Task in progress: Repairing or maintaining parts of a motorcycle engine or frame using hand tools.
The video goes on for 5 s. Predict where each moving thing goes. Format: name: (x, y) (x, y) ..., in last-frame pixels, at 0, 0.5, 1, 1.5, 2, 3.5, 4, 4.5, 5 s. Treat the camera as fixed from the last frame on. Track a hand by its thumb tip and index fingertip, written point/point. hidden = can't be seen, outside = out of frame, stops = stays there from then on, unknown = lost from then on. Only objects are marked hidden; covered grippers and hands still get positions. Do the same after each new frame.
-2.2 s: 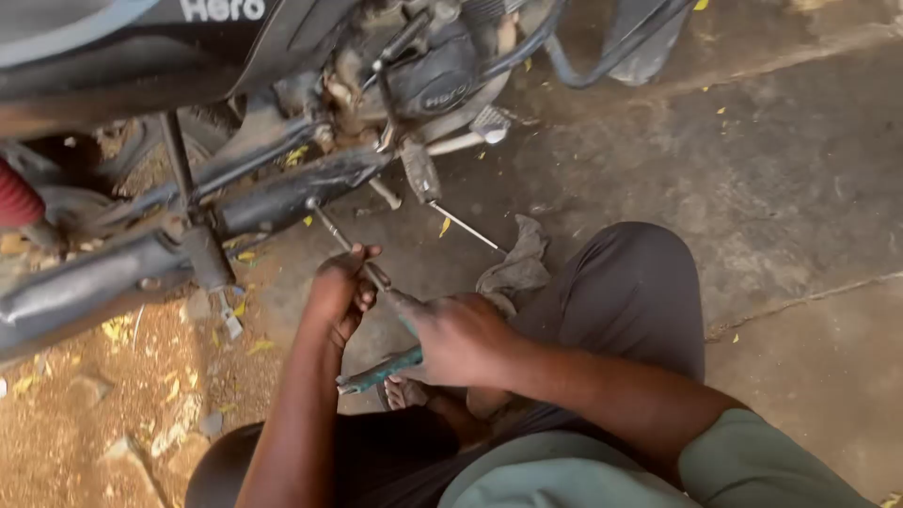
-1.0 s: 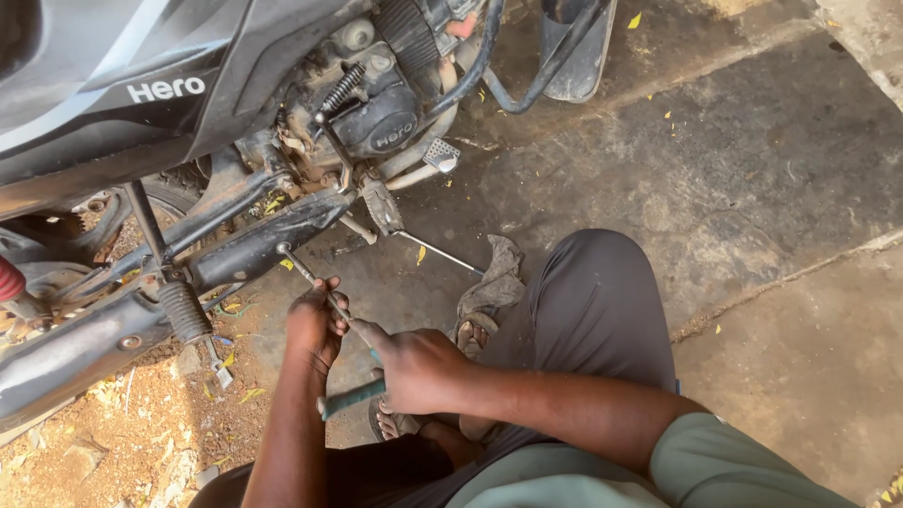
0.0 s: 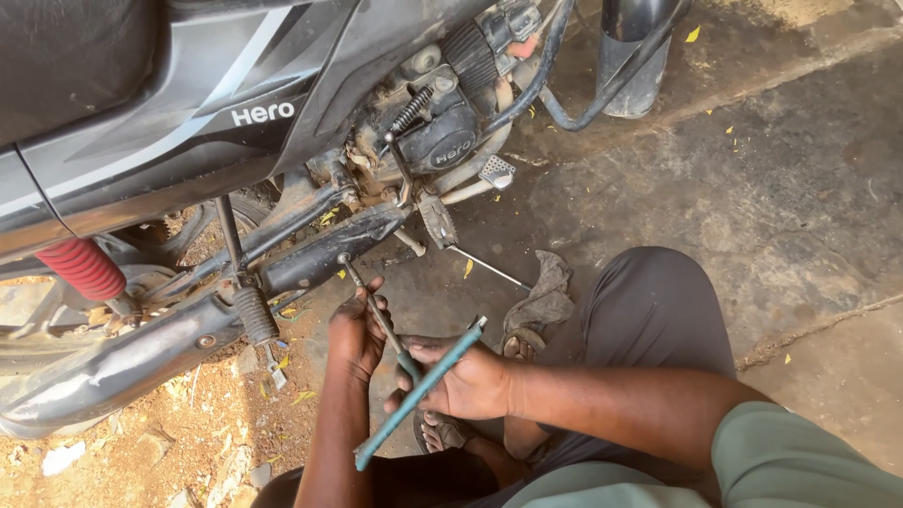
T-handle socket wrench with teal handle: (388, 330) (390, 330) (392, 334) (394, 336) (394, 342) (420, 352) (424, 350) (449, 345) (450, 339)
small metal bolt with washer: (344, 258) (344, 258) (344, 258) (344, 258) (344, 258) hidden hidden hidden (380, 260)
left hand: (358, 290)/(380, 280) (361, 292)/(381, 285) (361, 298)/(383, 288) (357, 293)/(373, 286) (359, 284)/(374, 279) (355, 252)/(364, 254) (356, 253)/(367, 255) (355, 260)/(366, 259) (371, 256)/(386, 263)
right hand: (419, 341)/(402, 355) (416, 369)/(393, 365) (423, 383)/(396, 386) (423, 388)/(392, 383) (422, 391)/(397, 384) (443, 414)/(447, 407) (454, 416)/(464, 406) (487, 401)/(490, 389) (467, 369)/(470, 349)

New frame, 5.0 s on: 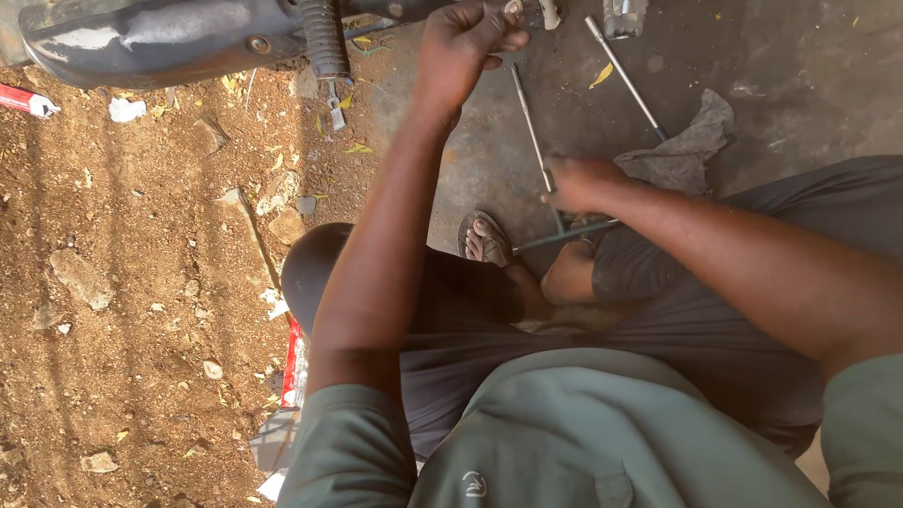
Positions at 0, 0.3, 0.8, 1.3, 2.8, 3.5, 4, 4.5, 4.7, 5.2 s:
T-handle socket wrench with teal handle: (540, 159) (498, 174) stops
small metal bolt with washer: (514, 10) (508, 63) (549, 84) (560, 83) (547, 82) (549, 78) (555, 86) (562, 82) (562, 92) (562, 105)
left hand: (493, 3)/(509, 23) (508, 70)/(499, 76) (535, 91)/(547, 77) (536, 89)/(550, 83) (531, 85)/(546, 80) (539, 84)/(548, 77) (543, 88)/(555, 92) (549, 89)/(552, 85) (554, 97)/(550, 100) (551, 102)/(551, 111)
right hand: (545, 200)/(557, 179) (546, 91)/(553, 42) (553, 100)/(553, 74) (567, 98)/(558, 77) (551, 97)/(548, 71) (556, 95)/(557, 70) (554, 103)/(557, 75) (581, 100)/(573, 73) (573, 109)/(575, 86) (567, 109)/(567, 93)

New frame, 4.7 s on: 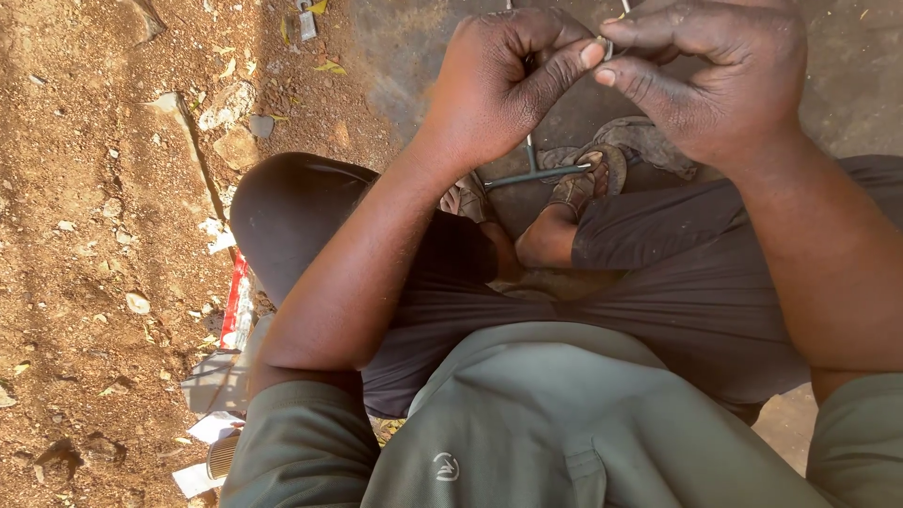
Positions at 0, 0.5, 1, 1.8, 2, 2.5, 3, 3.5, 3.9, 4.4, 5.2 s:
small metal bolt with washer: (605, 48) (605, 64) (603, 52) (601, 45) (603, 49) (601, 47) (632, 5) (578, 39) (581, 34) (586, 27) (615, 21)
left hand: (596, 53)/(588, 56) (592, 58)/(587, 70) (591, 53)/(578, 71) (588, 50)/(563, 68) (588, 52)/(564, 69) (588, 50)/(560, 70) (561, 33)/(608, 1) (565, 16)/outside (567, 24)/outside (574, 24)/outside (606, 31)/(604, 8)
right hand: (613, 71)/(621, 42) (610, 69)/(615, 50) (607, 56)/(611, 41) (615, 55)/(605, 43) (617, 52)/(607, 36) (611, 50)/(600, 40) (659, 19)/(645, 23) (595, 42)/(597, 39) (599, 39)/(606, 41) (601, 33)/(608, 27) (640, 8)/(640, 20)

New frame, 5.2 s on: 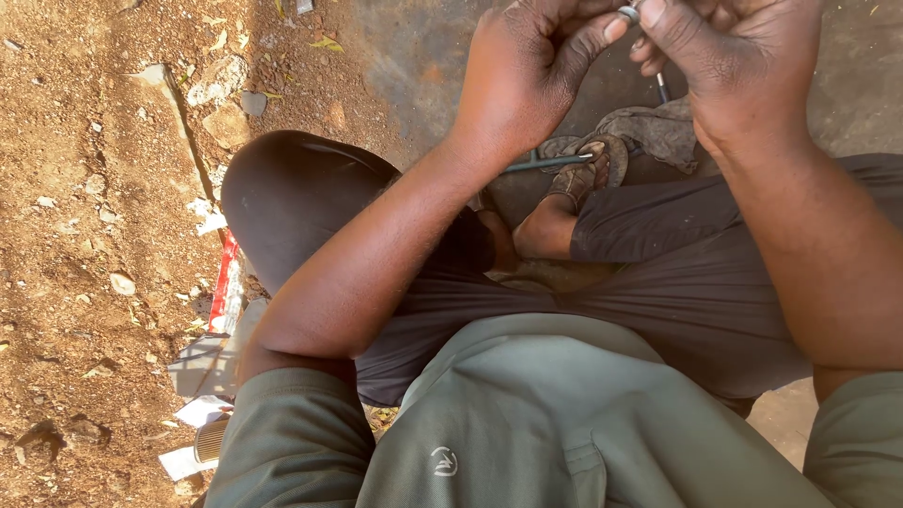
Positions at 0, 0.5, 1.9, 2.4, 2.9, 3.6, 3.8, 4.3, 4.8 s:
small metal bolt with washer: (628, 14) (638, 15) outside hidden hidden outside outside outside outside
left hand: (618, 24)/(617, 1) (627, 29)/(615, 14) outside unknown
right hand: (653, 2)/(652, 15) (668, 7)/(662, 11) (563, 3)/outside unknown

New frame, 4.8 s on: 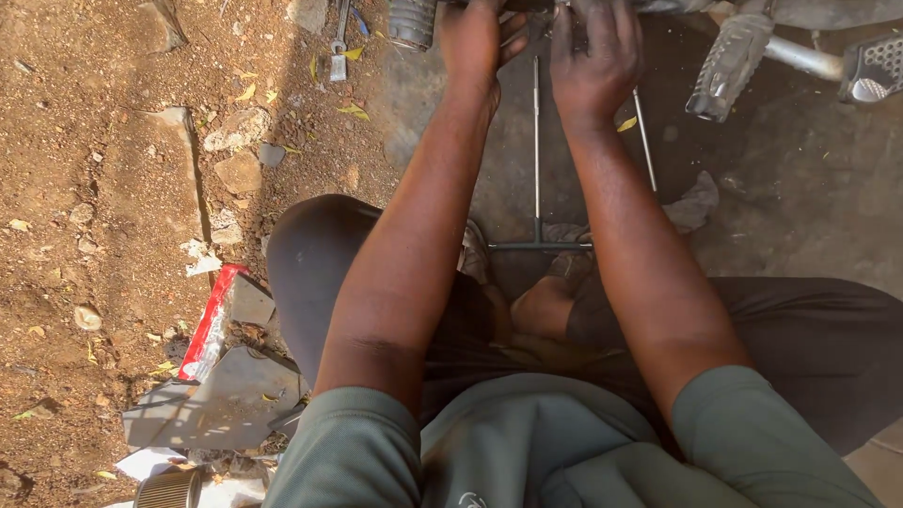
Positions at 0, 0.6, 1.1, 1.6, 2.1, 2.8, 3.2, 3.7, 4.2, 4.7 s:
small metal bolt with washer: (562, 4) hidden hidden hidden hidden hidden outside outside outside (573, 12)
left hand: outside outside outside outside outside outside outside outside outside outside/(515, 1)
right hand: (564, 9)/outside (571, 3)/(589, 7) (580, 3)/(559, 16) outside/(565, 14) outside/(571, 14) (580, 3)/(571, 14) outside/(563, 10) outside/(567, 3) outside/(569, 2) (580, 10)/(566, 24)

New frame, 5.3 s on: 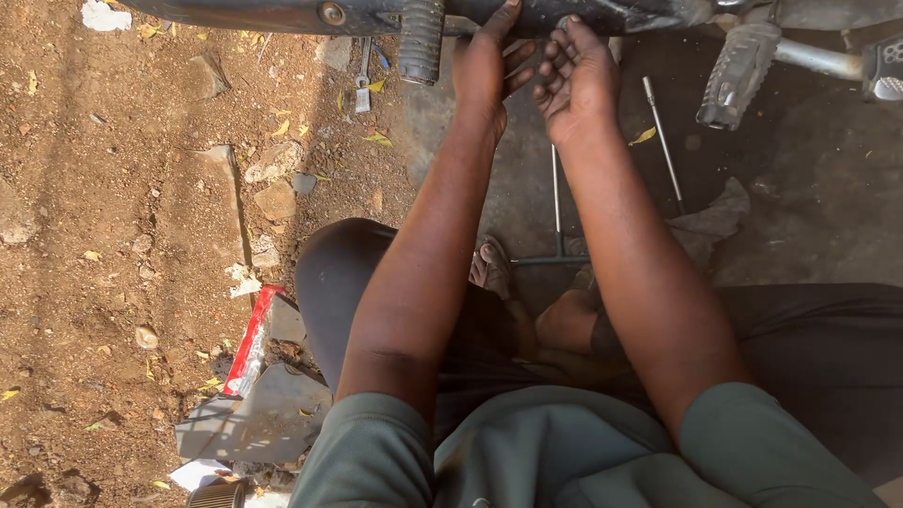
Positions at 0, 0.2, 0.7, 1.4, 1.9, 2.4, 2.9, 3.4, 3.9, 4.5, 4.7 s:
right hand: (574, 18)/(559, 36) (576, 16)/(556, 33) (581, 21)/(550, 35) (579, 19)/(560, 35) (580, 23)/(553, 34) (577, 18)/(554, 37) (577, 22)/(553, 33) (579, 22)/(559, 38) (576, 23)/(557, 34) (546, 154)/(561, 166) (548, 223)/(563, 229)

